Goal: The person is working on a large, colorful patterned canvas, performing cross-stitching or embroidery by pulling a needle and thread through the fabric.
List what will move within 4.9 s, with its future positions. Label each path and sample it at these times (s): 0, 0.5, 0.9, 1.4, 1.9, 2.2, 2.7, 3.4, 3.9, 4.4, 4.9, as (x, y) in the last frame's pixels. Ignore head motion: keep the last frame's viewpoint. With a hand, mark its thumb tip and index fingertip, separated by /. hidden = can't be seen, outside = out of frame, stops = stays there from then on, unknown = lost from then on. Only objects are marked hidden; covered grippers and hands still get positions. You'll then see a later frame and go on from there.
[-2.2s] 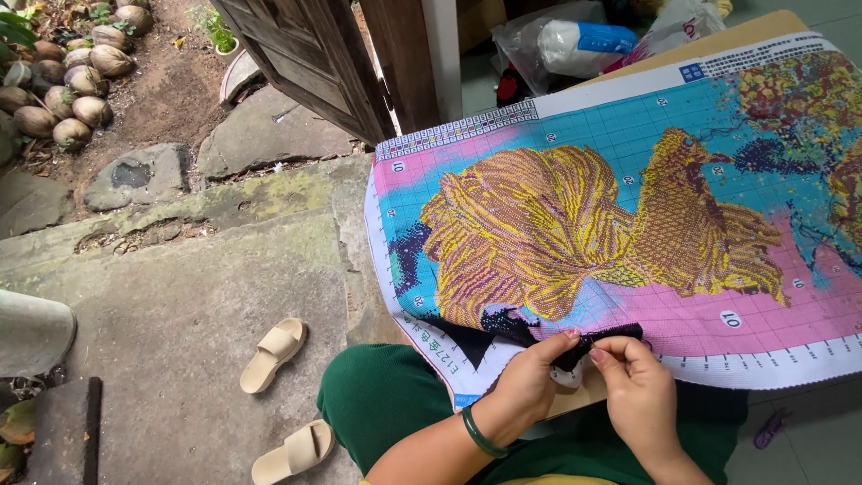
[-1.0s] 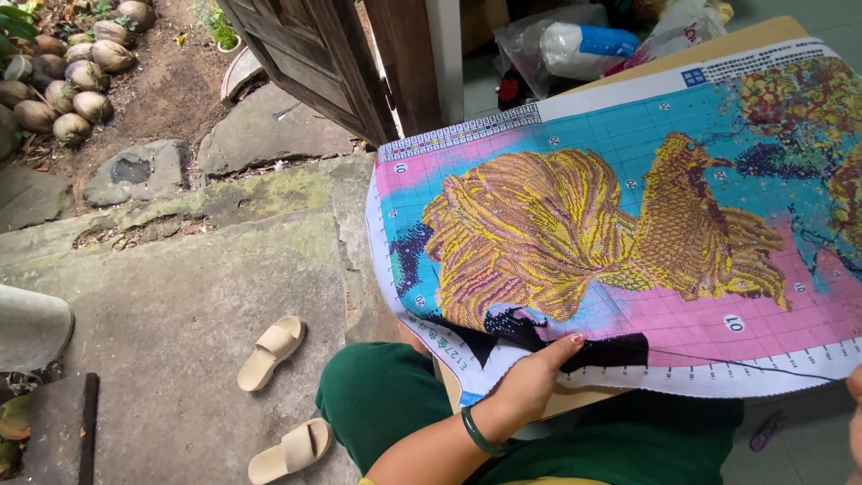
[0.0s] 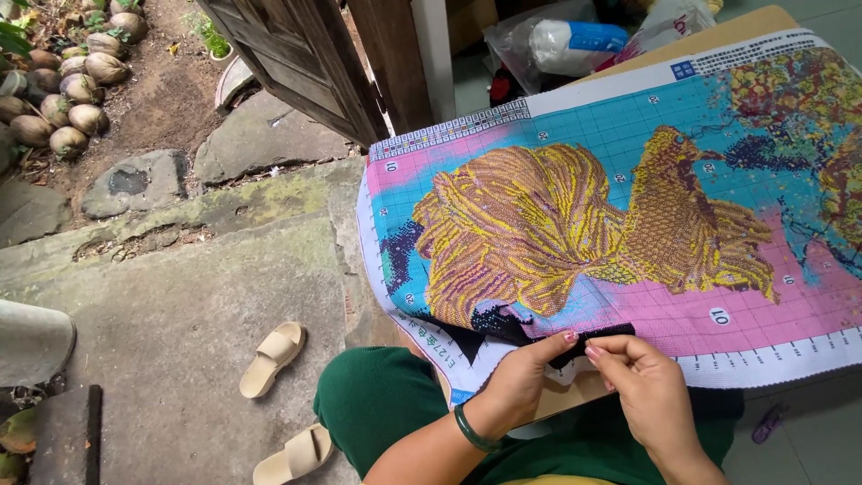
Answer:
needle with black thread: (583, 350) (582, 349) (578, 344) (579, 333) (812, 357) (590, 368) (584, 350) (582, 347) (578, 344) (603, 331) (722, 368)
left hand: (573, 333)/(575, 341) (571, 334)/(574, 336) (567, 333)/(567, 334) (573, 334)/(588, 329) (566, 331)/(576, 330) (565, 333)/(569, 330) (567, 333)/(567, 340) (568, 332)/(574, 340) (566, 336)/(567, 335) (568, 341)/(583, 331) (562, 330)/(569, 326)
right hand: (592, 352)/(587, 344) (589, 351)/(585, 347) (584, 345)/(581, 350) (592, 332)/(594, 329) (856, 363)/(838, 365) (607, 372)/(596, 367) (592, 354)/(586, 347) (589, 351)/(584, 347) (585, 345)/(583, 345) (620, 330)/(618, 328) (766, 337)/(763, 329)

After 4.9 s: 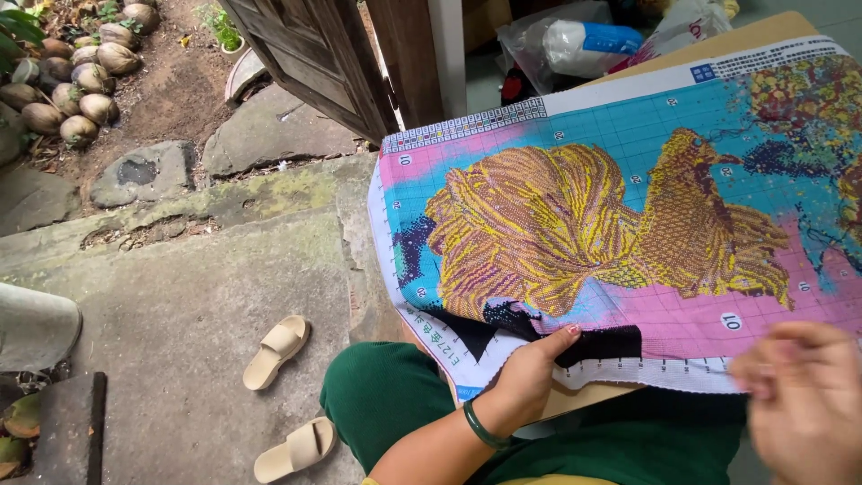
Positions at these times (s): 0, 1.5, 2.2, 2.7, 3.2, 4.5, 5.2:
colorful rooster cross-stitch canvas: (634, 228) (633, 225) (631, 227) (630, 227) (630, 229) (631, 226) (614, 225)
needle with black thread: (734, 372) (594, 353) (594, 349) (580, 353) (579, 353) (583, 350) (759, 329)
left hand: (573, 329)/(579, 326) (578, 336)/(575, 343) (584, 338)/(586, 354) (593, 333)/(584, 346) (587, 338)/(590, 341) (584, 325)/(592, 328) (529, 304)/(534, 303)
right hand: (780, 342)/(777, 335) (600, 358)/(593, 354) (600, 360)/(598, 357) (587, 354)/(586, 353) (584, 354)/(589, 358) (594, 349)/(625, 313) (840, 297)/(813, 319)

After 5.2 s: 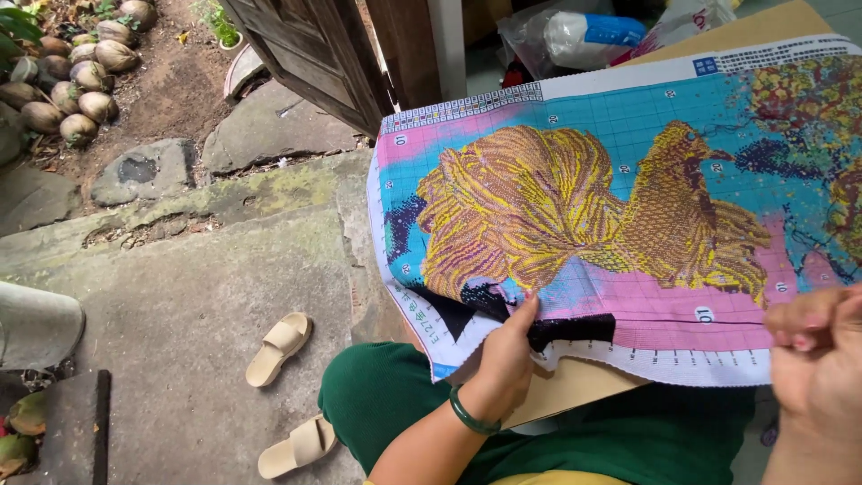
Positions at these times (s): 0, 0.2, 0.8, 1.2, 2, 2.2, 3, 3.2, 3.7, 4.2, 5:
needle with black thread: (769, 323) (763, 318) (598, 354) (585, 348) (584, 347) (581, 348) (577, 333) (583, 322) (786, 318) (670, 344) (593, 342)
left hand: (534, 298)/(539, 297) (529, 297)/(533, 294) (567, 324)/(574, 326) (568, 325)/(574, 329) (572, 326)/(574, 335) (568, 328)/(570, 328) (572, 324)/(577, 322) stops
right hand: (854, 290)/(826, 313) (849, 284)/(814, 314) (610, 356)/(603, 348) (591, 353)/(587, 343) (589, 350)/(584, 344) (585, 350)/(582, 347) (586, 335)/(611, 317) (591, 328)/(595, 307) outside/(829, 324) (690, 342)/(686, 330) (598, 347)/(592, 338)

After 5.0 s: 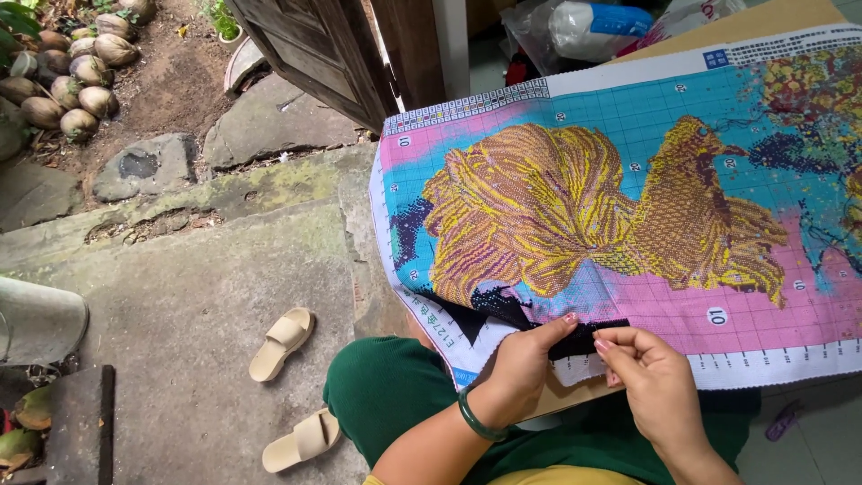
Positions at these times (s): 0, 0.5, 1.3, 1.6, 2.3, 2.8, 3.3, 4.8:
needle with black thread: (595, 339) (592, 340) (588, 337) (588, 336) (597, 327) (813, 352) (596, 354) (592, 340)
right hand: (600, 344)/(594, 336) (598, 342)/(592, 337) (593, 339)/(590, 344) (593, 338)/(588, 342) (612, 328)/(612, 326) outside/(846, 362) (609, 363)/(600, 350) (598, 341)/(594, 344)

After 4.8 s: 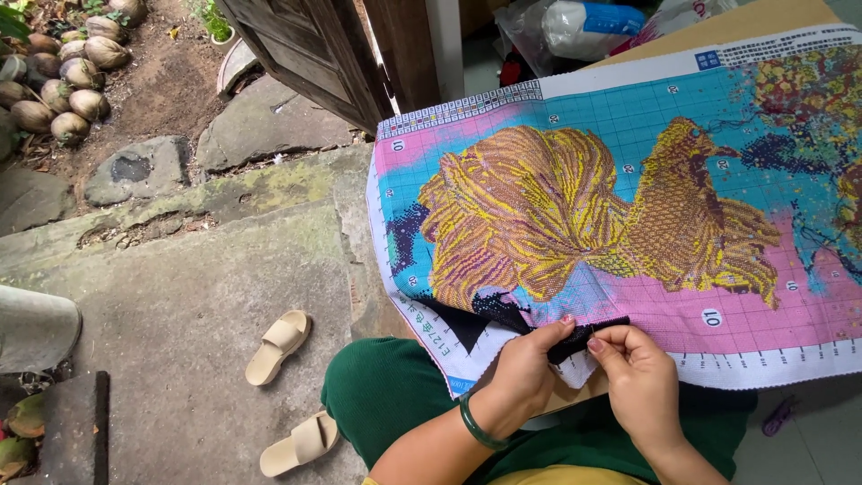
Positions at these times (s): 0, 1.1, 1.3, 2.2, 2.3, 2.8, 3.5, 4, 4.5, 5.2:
needle with black thread: (589, 339) (681, 332) (785, 325) (597, 346) (597, 346) (594, 345) (595, 343) (591, 326) (784, 343) (601, 349)
left hand: (570, 321)/(569, 319) (568, 322)/(575, 317) (570, 318)/(579, 319) (583, 331)/(579, 334) (583, 330)/(578, 334) (579, 325)/(576, 327) (583, 329)/(580, 332) (583, 325)/(586, 323) (579, 324)/(588, 326) (590, 333)/(588, 346)
right hand: (594, 341)/(591, 344) (750, 313)/(749, 314) outside/(827, 341) (603, 350)/(599, 346) (603, 349)/(599, 346) (600, 348)/(597, 345) (601, 344)/(599, 349) (599, 328)/(606, 313) (842, 317)/(817, 351) (613, 356)/(609, 352)

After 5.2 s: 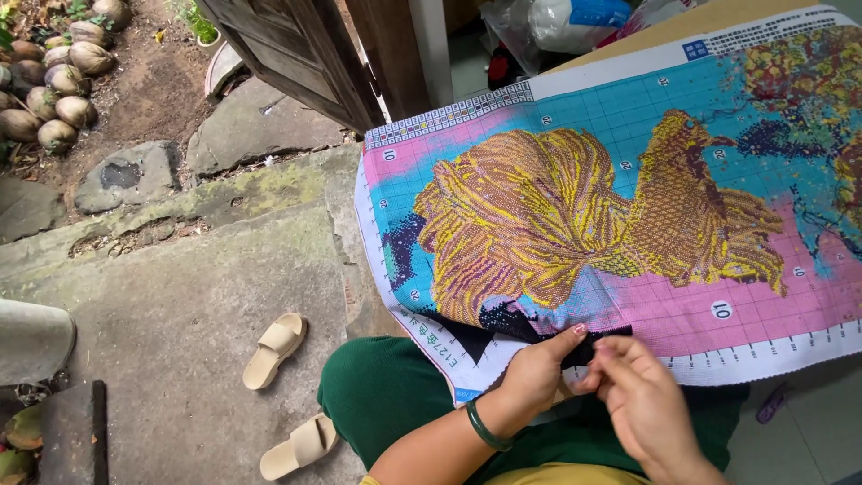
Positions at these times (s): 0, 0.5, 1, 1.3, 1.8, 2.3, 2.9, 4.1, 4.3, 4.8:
colorful rooster cross-stitch canvas: (624, 214) (624, 214) (623, 213) (624, 213) (624, 214) (622, 215) (622, 217) (613, 214) (607, 216) (598, 213)
needle with black thread: (594, 345) (594, 347) (591, 347) (591, 346) (594, 343) (576, 346) (579, 344) (698, 311) (776, 299) (712, 290)
left hand: (583, 329)/(580, 342) (584, 327)/(580, 336) (584, 327)/(579, 340) (584, 326)/(580, 338) (587, 329)/(588, 345) (593, 322)/(585, 343) (588, 326)/(584, 337) (566, 311)/(574, 310) (553, 313)/(559, 311) (515, 309)/(516, 296)
right hand: (606, 351)/(601, 348) (601, 353)/(597, 350) (597, 350)/(593, 349) (597, 349)/(593, 348) (598, 350)/(595, 347) (583, 348)/(585, 347) (583, 345)/(587, 348) (691, 309)/(700, 310) (784, 293)/(778, 305) (732, 268)/(743, 279)

